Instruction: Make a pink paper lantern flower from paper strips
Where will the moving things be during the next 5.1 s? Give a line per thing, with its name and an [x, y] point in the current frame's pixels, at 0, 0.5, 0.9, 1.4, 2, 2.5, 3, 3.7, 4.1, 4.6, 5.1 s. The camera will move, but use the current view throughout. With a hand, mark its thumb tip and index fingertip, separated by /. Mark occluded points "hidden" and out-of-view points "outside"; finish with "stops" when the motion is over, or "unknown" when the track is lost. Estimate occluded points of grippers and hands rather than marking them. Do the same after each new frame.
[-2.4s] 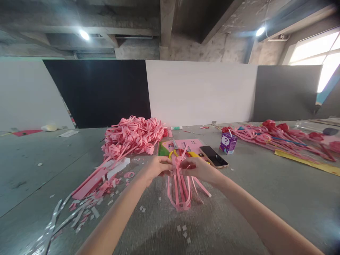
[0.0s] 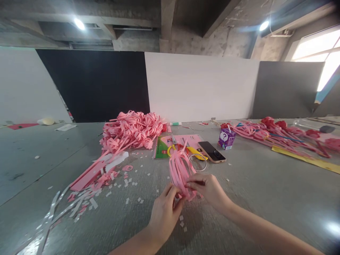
pink paper strip lantern flower: [182, 172] [181, 172] [181, 170] [180, 171] [181, 170] [180, 172] [179, 173] [178, 174] [177, 174] stops
left hand: [183, 197]/[184, 199] [183, 197]/[184, 199] [181, 197]/[183, 200] [180, 197]/[183, 199] [182, 190]/[181, 195] [179, 187]/[177, 196] [180, 188]/[177, 197] [177, 184]/[176, 193] [170, 185]/[166, 189] [171, 198]/[174, 201] [175, 204]/[179, 207]
right hand: [188, 184]/[186, 186] [186, 191]/[182, 185] [186, 194]/[180, 191] [185, 191]/[182, 190] [187, 194]/[181, 192] [184, 194]/[180, 192] [185, 193]/[185, 183] [186, 191]/[184, 181] [186, 194]/[183, 185] [193, 175]/[194, 170] [196, 181]/[190, 170]

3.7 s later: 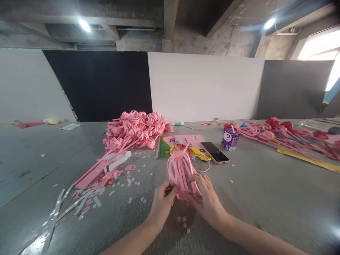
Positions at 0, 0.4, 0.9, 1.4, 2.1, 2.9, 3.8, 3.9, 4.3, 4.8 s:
left hand: [180, 184]/[179, 193] [173, 185]/[169, 189] [174, 198]/[177, 201] [178, 205]/[183, 207] [182, 192]/[186, 178] [182, 190]/[192, 190] [175, 178]/[179, 179] [174, 179]/[179, 180] [176, 183]/[181, 183] [177, 185]/[181, 186]
right hand: [189, 192]/[187, 181] [189, 194]/[186, 186] [196, 176]/[197, 170] [199, 182]/[193, 171] [193, 173]/[188, 169] [190, 176]/[187, 184] [203, 176]/[211, 182] [201, 161]/[202, 165] [184, 138]/[180, 141] [209, 136]/[211, 156]

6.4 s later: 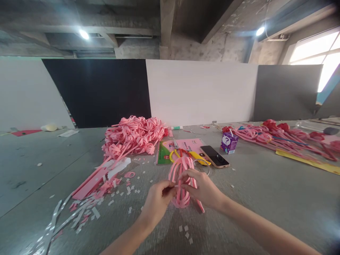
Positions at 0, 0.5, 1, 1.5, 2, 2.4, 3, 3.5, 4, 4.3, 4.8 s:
pink paper strip lantern flower: [181, 181] [181, 181] [181, 182] [181, 182] [180, 182] [180, 182] [180, 182] [181, 181] [180, 181] [182, 180] [189, 183]
left hand: [177, 187]/[178, 195] [175, 187]/[177, 187] [178, 188]/[183, 191] [178, 185]/[181, 194] [139, 178]/[140, 183] [171, 186]/[178, 182] [177, 182]/[180, 184] [174, 186]/[175, 181] [177, 207]/[174, 209] [181, 197]/[181, 199] [187, 203]/[188, 195]
right hand: [184, 185]/[180, 182] [184, 182]/[183, 186] [182, 185]/[182, 190] [183, 185]/[182, 190] [184, 179]/[181, 185] [181, 190]/[175, 174] [183, 182]/[182, 183] [184, 182]/[184, 186] [183, 189]/[181, 192] [190, 185]/[187, 190] [200, 192]/[198, 196]

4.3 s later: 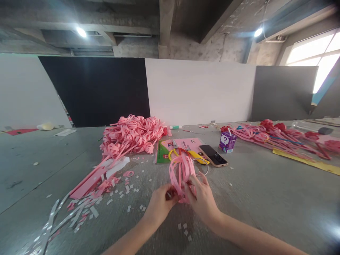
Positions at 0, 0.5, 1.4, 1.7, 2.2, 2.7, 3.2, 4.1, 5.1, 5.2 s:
pink paper strip lantern flower: [181, 178] [188, 182] [187, 185] [186, 184] [184, 180] [184, 180] [184, 180] stops
left hand: [180, 195]/[180, 197] [186, 201]/[187, 193] [186, 197]/[185, 205] [183, 192]/[180, 201] [177, 187]/[175, 196] [177, 187]/[176, 196] [178, 188]/[175, 196] [178, 188]/[176, 197] [176, 189]/[179, 197] [175, 190]/[178, 194]
right hand: [188, 184]/[186, 188] [199, 190]/[197, 195] [194, 193]/[188, 192] [194, 191]/[187, 186] [188, 195]/[184, 186] [188, 197]/[184, 190] [188, 197]/[185, 194] [191, 196]/[195, 194] [201, 176]/[202, 178] [202, 182]/[205, 184]

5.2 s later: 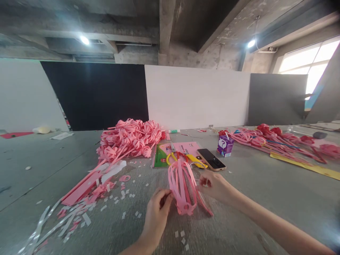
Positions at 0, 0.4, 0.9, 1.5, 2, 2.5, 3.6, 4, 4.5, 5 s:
pink paper strip lantern flower: [183, 186] [180, 190] [176, 194] stops
left hand: [172, 194]/[175, 198] [165, 202]/[167, 198] [166, 213]/[174, 204] [184, 229]/[204, 216] [171, 199]/[177, 193] [176, 207]/[180, 198] [176, 205]/[179, 210] [179, 205]/[185, 202] [179, 206]/[185, 205] [179, 206]/[185, 205]
right hand: [199, 186]/[202, 188] [204, 205]/[207, 205] [203, 198]/[206, 200] [189, 194]/[190, 200] [189, 196]/[194, 190] [186, 203]/[180, 202] [187, 197]/[185, 203] [185, 201]/[183, 207] stops

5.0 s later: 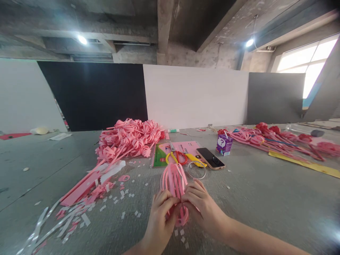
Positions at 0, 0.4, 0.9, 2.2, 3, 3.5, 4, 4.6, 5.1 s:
small white tape backing scrap: hidden hidden [181, 201] hidden hidden [172, 197] hidden hidden hidden
left hand: [179, 204]/[185, 204] [178, 204]/[185, 204] [178, 202]/[181, 206] [175, 206]/[181, 202] [179, 204]/[182, 207] [168, 197]/[172, 203] [131, 169]/[137, 165] [179, 199]/[186, 203] [180, 194]/[182, 201]
right hand: [184, 200]/[182, 206] [184, 200]/[182, 206] [186, 199]/[184, 206] [187, 202]/[185, 206] [184, 202]/[183, 208] [193, 194]/[189, 198] [196, 189]/[191, 190] [189, 197]/[188, 194] [186, 195]/[185, 197]

